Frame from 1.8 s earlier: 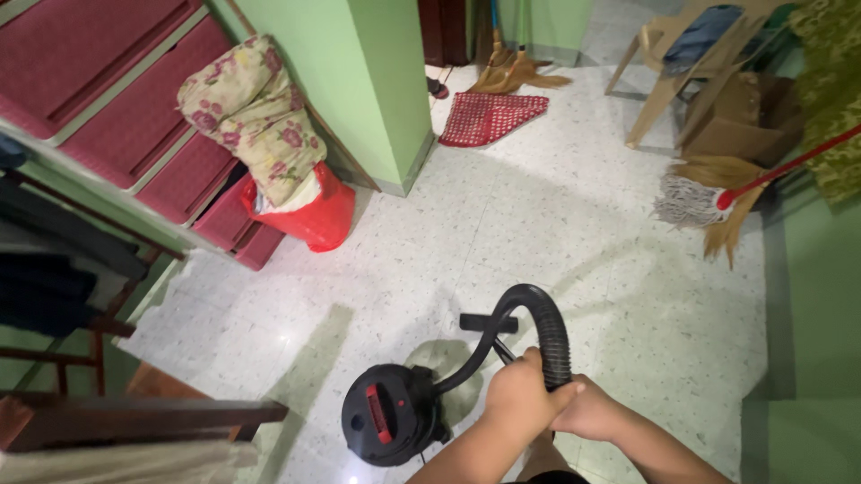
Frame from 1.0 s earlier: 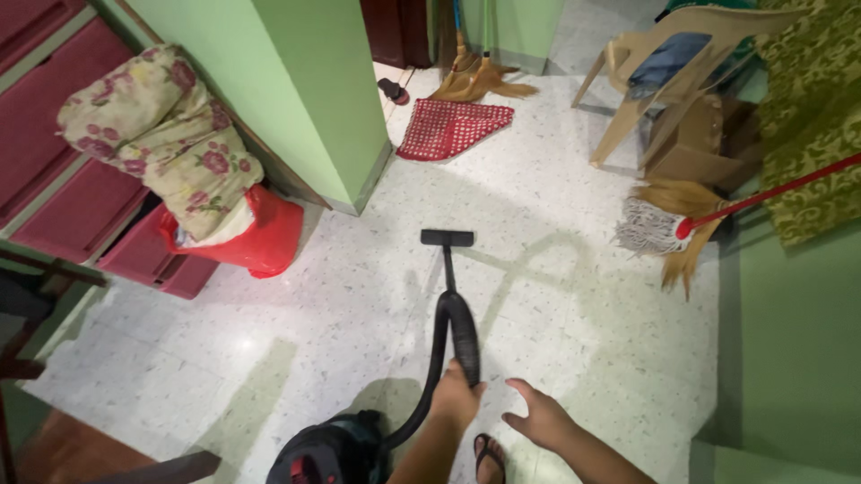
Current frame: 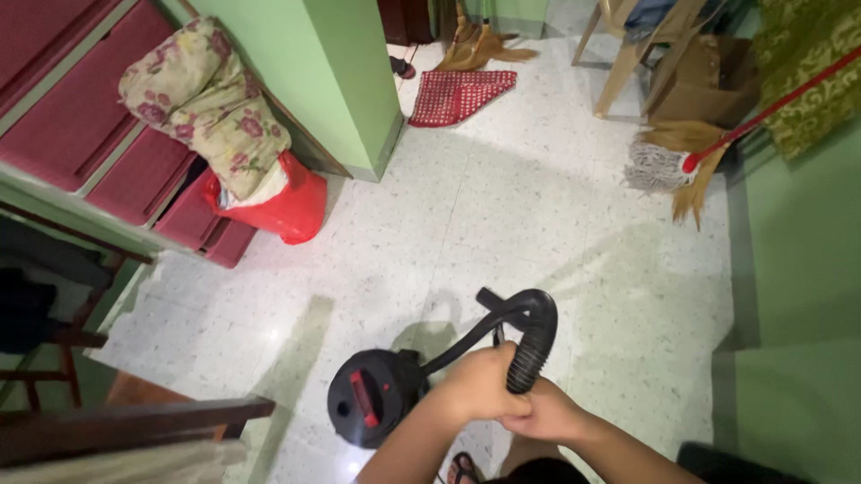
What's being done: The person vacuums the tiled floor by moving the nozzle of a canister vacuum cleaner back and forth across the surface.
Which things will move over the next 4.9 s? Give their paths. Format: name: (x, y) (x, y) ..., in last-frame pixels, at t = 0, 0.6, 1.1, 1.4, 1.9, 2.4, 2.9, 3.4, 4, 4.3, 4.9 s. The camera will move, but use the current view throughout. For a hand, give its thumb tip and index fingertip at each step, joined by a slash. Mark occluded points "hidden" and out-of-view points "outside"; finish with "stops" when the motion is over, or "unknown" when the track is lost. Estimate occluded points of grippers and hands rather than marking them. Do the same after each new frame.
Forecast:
black vacuum hose and wand with floor nozzle: (537, 336) (533, 313) (584, 242) (612, 249) (592, 303) (545, 326) (612, 230) (696, 240) (664, 259) (620, 275) (632, 228)
black vacuum canister with red handle: (375, 397) (375, 397) (375, 397) (375, 397) (375, 397) (375, 397) (375, 397) (446, 330) (476, 343) (499, 341) (488, 345)
left hand: (525, 407)/(515, 370) (526, 374)/(515, 348) (586, 289)/(565, 262) (617, 297)/(600, 277) (604, 352)/(578, 327) (553, 386)/(532, 360) (620, 266)/(597, 250) (704, 276)/(683, 255) (674, 308)/(658, 279) (630, 325)/(616, 293) (633, 278)/(611, 252)
right hand: (500, 415)/(494, 397) (506, 393)/(512, 353) (624, 328)/(625, 295) (631, 325)/(634, 294) (563, 381)/(561, 365) (521, 411)/(522, 388) (616, 317)/(627, 285) (683, 307)/(697, 277) (621, 335)/(633, 311) (587, 354)/(603, 331) (652, 311)/(662, 282)

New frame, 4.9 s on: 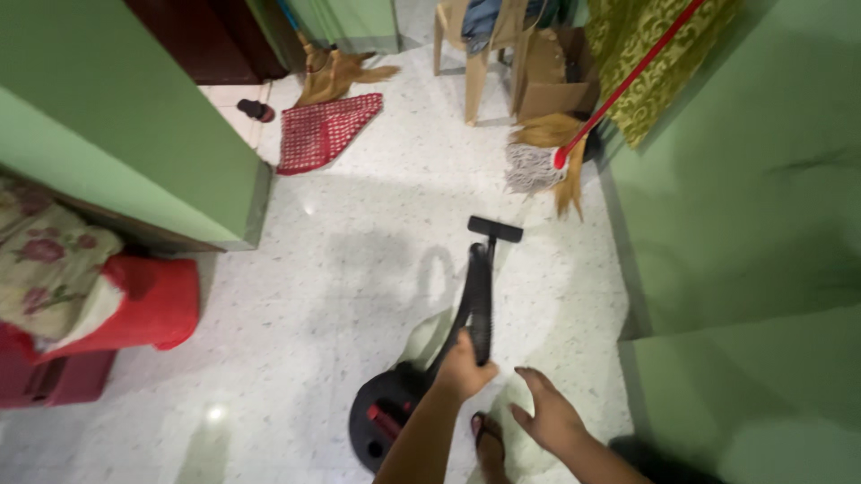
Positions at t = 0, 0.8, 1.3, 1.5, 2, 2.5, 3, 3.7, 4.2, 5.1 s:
black vacuum hose and wand with floor nozzle: (480, 302) (542, 361) (494, 471) (496, 455) (539, 294) (541, 263) (531, 333) (514, 397) (580, 292) (550, 329)
left hand: (490, 365)/(466, 334) (550, 454)/(531, 405) outside outside (547, 354)/(535, 329) (542, 298)/(529, 287) (542, 414)/(514, 374) outside/(502, 437) (582, 343)/(562, 308) (575, 392)/(548, 368)
right hand: (513, 406)/(518, 366) (515, 446)/(519, 412) outside outside (527, 366)/(534, 348) (542, 314)/(551, 300) (514, 417)/(526, 387) outside/(512, 481) (585, 391)/(593, 353) (548, 414)/(562, 365)

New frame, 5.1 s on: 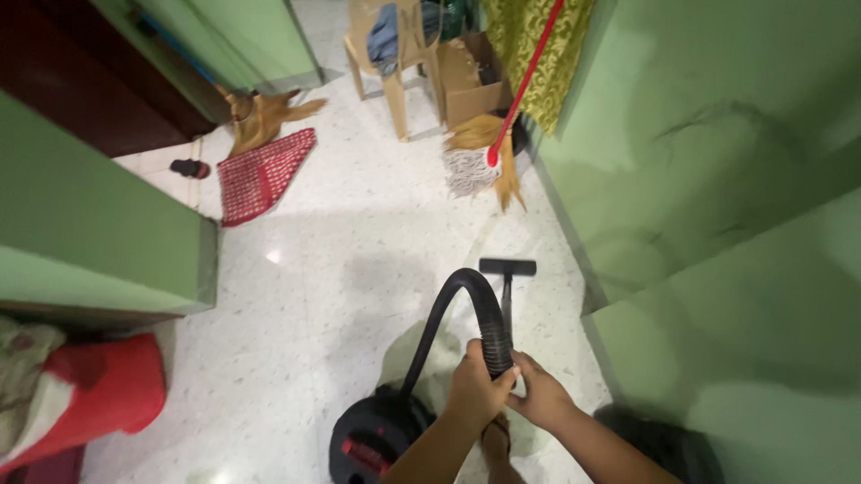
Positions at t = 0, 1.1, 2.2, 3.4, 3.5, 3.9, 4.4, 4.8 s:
black vacuum hose and wand with floor nozzle: (488, 316) (493, 319) (435, 408) (436, 259) (426, 259) (415, 279) (394, 396) (364, 431)
left hand: (516, 369)/(491, 352) (521, 377)/(489, 358) (461, 469)/(436, 464) (461, 300)/(440, 292) (454, 302)/(431, 292) (439, 309)/(417, 305) (413, 461)/(386, 444) outside/(363, 481)
right hand: (502, 394)/(507, 346) (496, 400)/(495, 365) outside/(443, 474) (457, 344)/(456, 320) (457, 340)/(457, 300) (442, 359)/(440, 332) outside/(396, 473) outside

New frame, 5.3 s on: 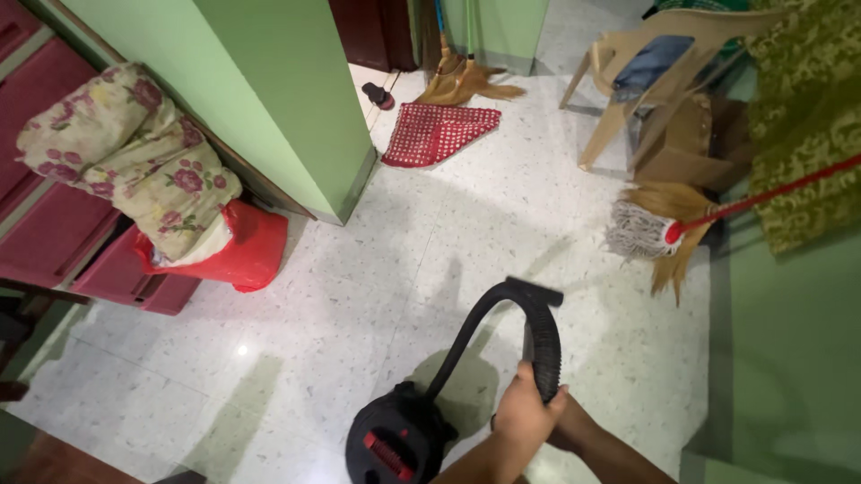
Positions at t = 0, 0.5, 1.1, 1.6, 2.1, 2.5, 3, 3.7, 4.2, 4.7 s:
black vacuum hose and wand with floor nozzle: (543, 336) (540, 288) (484, 361) (456, 431) (528, 329) (524, 276) (535, 289) (456, 416) (460, 313) (439, 266)
left hand: (564, 390)/(533, 369) (563, 327)/(536, 315) (507, 414)/(471, 389) outside/(435, 482) (548, 392)/(519, 371) (537, 332)/(514, 314) (569, 334)/(537, 323) outside/(439, 473) (485, 362)/(454, 348) (472, 301)/(442, 298)
right hand: (518, 408)/(516, 403) (528, 370)/(525, 356) (462, 458)/(455, 418) outside (526, 422)/(530, 413) (590, 377)/(591, 355) (543, 374)/(544, 344) outside (473, 387)/(477, 377) (469, 320)/(460, 317)

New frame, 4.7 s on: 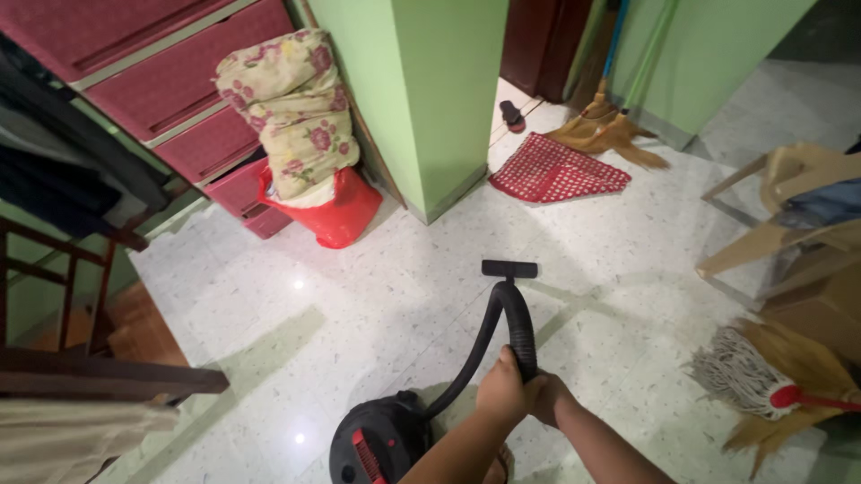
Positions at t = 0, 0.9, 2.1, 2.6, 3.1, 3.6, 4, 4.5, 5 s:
black vacuum hose and wand with floor nozzle: (519, 325) (478, 399) (473, 261) (488, 301) (445, 409) (442, 355) (448, 280) (434, 306) (381, 388)
left hand: (542, 382)/(512, 362) (489, 473)/(454, 431) (507, 286)/(481, 283) (513, 344)/(485, 328) outside/(433, 455) (467, 420)/(443, 389) (475, 322)/(445, 307) (459, 357)/(428, 338) (396, 463)/(368, 439)
right hand: (524, 390)/(515, 381) outside/(476, 482) (499, 277)/(493, 292) (494, 369)/(488, 364) outside (457, 449)/(457, 433) (464, 342)/(456, 341) (453, 372)/(444, 368) (405, 480)/(413, 466)

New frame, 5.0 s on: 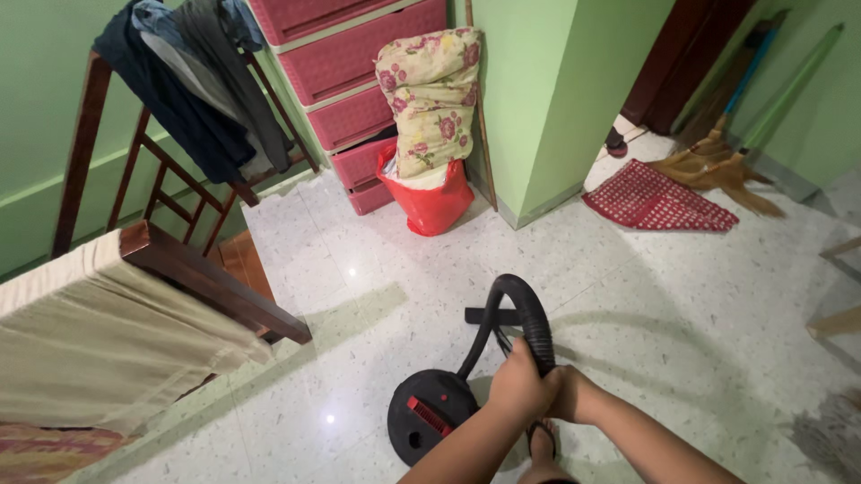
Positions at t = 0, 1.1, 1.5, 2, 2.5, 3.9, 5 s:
black vacuum hose and wand with floor nozzle: (533, 320) (526, 221) (538, 246) (538, 339) (523, 352) (602, 289) (625, 301)
left hand: (560, 373)/(527, 353) (553, 241)/(523, 226) (568, 284)/(538, 267) (560, 413)/(529, 373) (533, 421)/(507, 390) (615, 338)/(590, 315) (640, 350)/(609, 320)
right hand: (536, 409)/(542, 401) (535, 275)/(532, 271) (547, 311)/(540, 305) (540, 438)/(537, 427) (512, 448)/(511, 434) (581, 367)/(582, 346) (597, 359)/(592, 352)

